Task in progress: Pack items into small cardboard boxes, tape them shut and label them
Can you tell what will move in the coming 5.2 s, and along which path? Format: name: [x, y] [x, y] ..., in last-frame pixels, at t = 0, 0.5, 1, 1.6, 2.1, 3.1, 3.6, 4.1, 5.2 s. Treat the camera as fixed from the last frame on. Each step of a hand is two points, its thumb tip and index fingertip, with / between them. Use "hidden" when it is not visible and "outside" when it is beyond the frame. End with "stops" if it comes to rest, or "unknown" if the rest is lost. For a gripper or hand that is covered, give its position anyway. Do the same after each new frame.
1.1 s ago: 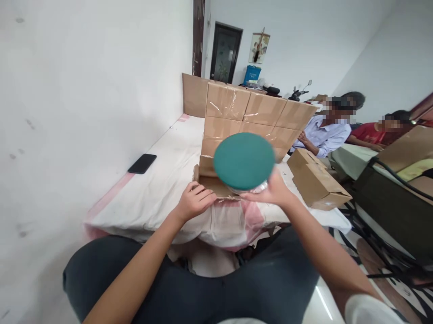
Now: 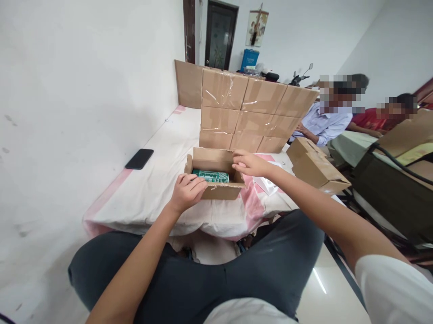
small cardboard box: [215, 176] [216, 178] [226, 180] stops
left hand: [204, 186]/[207, 186] [191, 173]/[193, 166] [201, 176]/[198, 159] [224, 185]/[220, 175] stops
right hand: [232, 167]/[237, 171] [241, 172]/[238, 167] [247, 173]/[245, 161] [281, 172]/[276, 176] [271, 178]/[271, 185] [273, 182]/[280, 186] [271, 185]/[275, 187] [274, 186]/[277, 185] [274, 190]/[278, 188]

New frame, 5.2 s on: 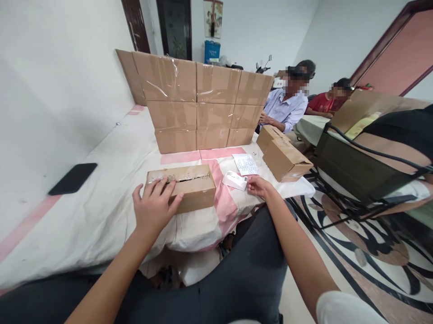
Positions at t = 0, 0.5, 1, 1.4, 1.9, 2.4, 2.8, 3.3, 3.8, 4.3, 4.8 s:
small cardboard box: [183, 189] [182, 190] [177, 191] [177, 191] [177, 193] [181, 192] [179, 192] [179, 191] [180, 190] [183, 189] [175, 195]
strip of clear tape: hidden [246, 181] [207, 202] [201, 213] [177, 180] [171, 180] [170, 181] [173, 181] [173, 180] [179, 178] hidden
left hand: [179, 193]/[175, 181] [179, 193]/[176, 181] [199, 211]/[199, 201] [196, 216]/[198, 218] [140, 194]/[146, 198] [150, 188]/[144, 184] [145, 181]/[136, 187] [159, 188]/[152, 187] [156, 180]/[157, 170] [142, 178]/[147, 175] unknown
right hand: [245, 183]/[249, 181] [243, 179]/[249, 184] [206, 210]/[217, 220] [195, 217]/[201, 220] [198, 179]/[200, 171] [185, 181]/[188, 168] [184, 181]/[185, 168] [184, 182]/[185, 169] [183, 183]/[186, 170] [209, 157]/[206, 153] [239, 167]/[252, 160]

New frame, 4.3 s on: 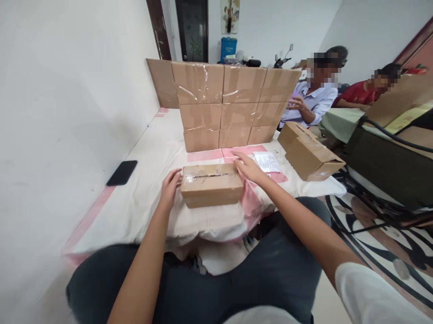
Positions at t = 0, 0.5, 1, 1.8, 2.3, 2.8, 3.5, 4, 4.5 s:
small cardboard box: [211, 184] [205, 187] [201, 189] [265, 179] stops
sheet of sticker labels: [267, 162] [263, 159] [259, 160] [261, 143] [271, 148] [259, 158] [261, 161] stops
right hand: [236, 156]/[232, 152] [260, 166]/[273, 159] [264, 161]/[272, 154] [266, 146]/[264, 144] [283, 153]/[275, 154] [264, 159]/[262, 165] [261, 163]/[262, 159] [264, 163]/[263, 158] [266, 164]/[265, 157]

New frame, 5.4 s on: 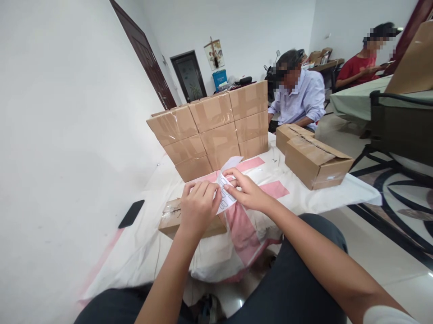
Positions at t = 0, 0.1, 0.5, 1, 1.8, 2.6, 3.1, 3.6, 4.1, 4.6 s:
sheet of sticker labels: [226, 188] [224, 190] [222, 188] [258, 173] stops
small white sticker label: hidden [214, 192] [202, 184] [209, 192] [219, 204] [214, 219] [217, 222] [218, 220] [221, 218] hidden
left hand: [218, 189]/[218, 192] [215, 188]/[215, 192] [201, 184]/[202, 187] [192, 203]/[195, 206] [183, 218]/[182, 214] [173, 207]/[174, 200] [169, 206]/[174, 200] stops
right hand: [224, 186]/[222, 179] [225, 186]/[222, 179] [231, 178]/[229, 172] [253, 172]/[254, 165] [219, 206]/[223, 208] [216, 223]/[218, 225] [218, 224]/[221, 224] [215, 222]/[222, 220] [219, 215]/[226, 211] [212, 222]/[218, 209]

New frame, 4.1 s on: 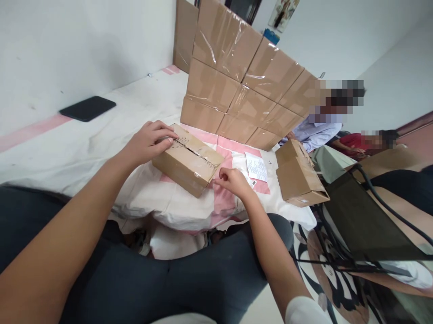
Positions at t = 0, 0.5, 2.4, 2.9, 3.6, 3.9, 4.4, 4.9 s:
small cardboard box: [187, 161] [187, 160] [307, 195] [299, 169] [299, 152] stops
left hand: [171, 140]/[177, 138] [168, 138]/[176, 138] [176, 169]/[177, 171] [177, 170]/[178, 170] [175, 170]/[169, 174] [176, 167]/[171, 169] [179, 156]/[183, 155] [141, 129]/[143, 130]
right hand: [214, 179]/[222, 179] [207, 182]/[219, 173] [302, 207]/[335, 213] [290, 174]/[321, 181] [221, 167]/[229, 177] [214, 183]/[222, 192] [202, 191]/[207, 197] [150, 131]/[155, 138]

